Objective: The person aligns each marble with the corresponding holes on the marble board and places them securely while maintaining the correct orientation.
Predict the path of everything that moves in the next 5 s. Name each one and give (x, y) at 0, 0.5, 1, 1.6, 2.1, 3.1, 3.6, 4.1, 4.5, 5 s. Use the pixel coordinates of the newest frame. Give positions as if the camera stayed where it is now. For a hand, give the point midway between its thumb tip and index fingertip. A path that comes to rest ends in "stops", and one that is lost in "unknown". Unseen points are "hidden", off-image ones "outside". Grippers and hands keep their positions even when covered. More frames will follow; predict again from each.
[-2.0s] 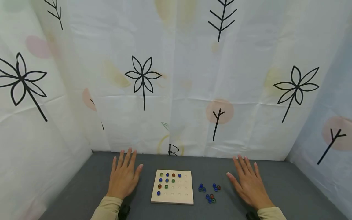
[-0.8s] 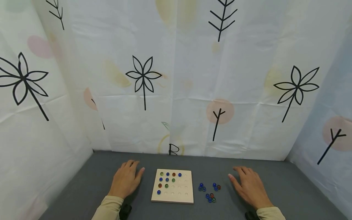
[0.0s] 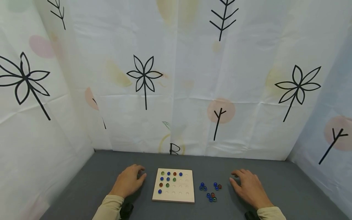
left hand: (144, 175) (154, 180) (156, 182) stops
right hand: (230, 179) (225, 181) (223, 184) (217, 195) (216, 199) (217, 197) (215, 200) (214, 203) stops

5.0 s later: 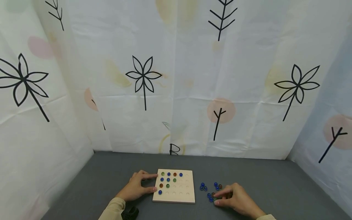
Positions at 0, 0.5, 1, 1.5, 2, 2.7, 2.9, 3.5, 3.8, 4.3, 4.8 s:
green glass marble: (216, 199) (215, 197) (213, 195) (209, 194) (201, 193) (184, 191) (181, 191) (171, 190) (169, 189) (167, 191) (167, 191)
right hand: (213, 202) (213, 199) (212, 198) (207, 197) (199, 196) (183, 193) (179, 194) (169, 192) (167, 192) (165, 194) (165, 196)

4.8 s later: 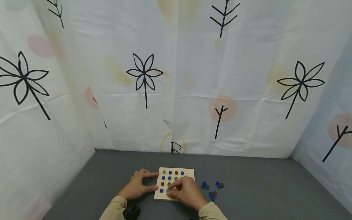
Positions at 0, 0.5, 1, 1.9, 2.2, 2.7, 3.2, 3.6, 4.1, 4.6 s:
right hand: (166, 195) (166, 194) (166, 195) (167, 195) (168, 195) (178, 197) (193, 197) (205, 198) (210, 201) (211, 204)

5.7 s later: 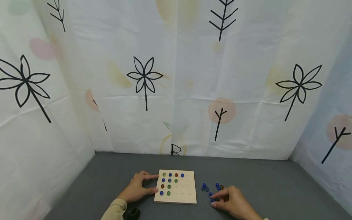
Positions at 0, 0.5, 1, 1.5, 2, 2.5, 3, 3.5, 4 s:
blue glass marble: (212, 200) (212, 200) (212, 201) (212, 201) (212, 201) (212, 200) (208, 200) (196, 196) (185, 190)
right hand: (211, 205) (211, 205) (210, 205) (210, 205) (210, 205) (210, 205) (206, 205) (193, 198) (182, 193)

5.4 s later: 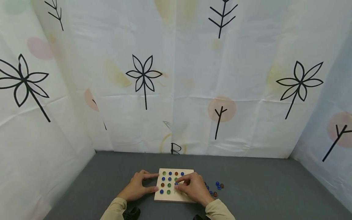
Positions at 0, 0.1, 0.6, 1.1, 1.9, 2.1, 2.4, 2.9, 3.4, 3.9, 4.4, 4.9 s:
right hand: (174, 187) (174, 186) (173, 187) (173, 188) (173, 188) (173, 188) (173, 188) (173, 188) (173, 188) (177, 185) (201, 185) (210, 192)

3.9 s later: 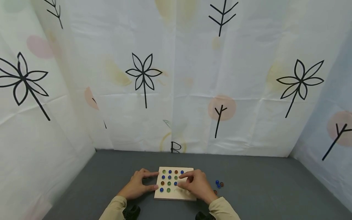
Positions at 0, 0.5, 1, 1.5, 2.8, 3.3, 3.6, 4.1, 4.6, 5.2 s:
reddish-brown glass marble: (215, 193) (215, 193) (215, 193) (215, 193) (215, 193) (215, 193) (215, 192) (214, 190) (212, 190) (209, 189)
right hand: (177, 183) (200, 184) (210, 191) (210, 193) (211, 195) (213, 196) (214, 196) (213, 195) (210, 193) (207, 194)

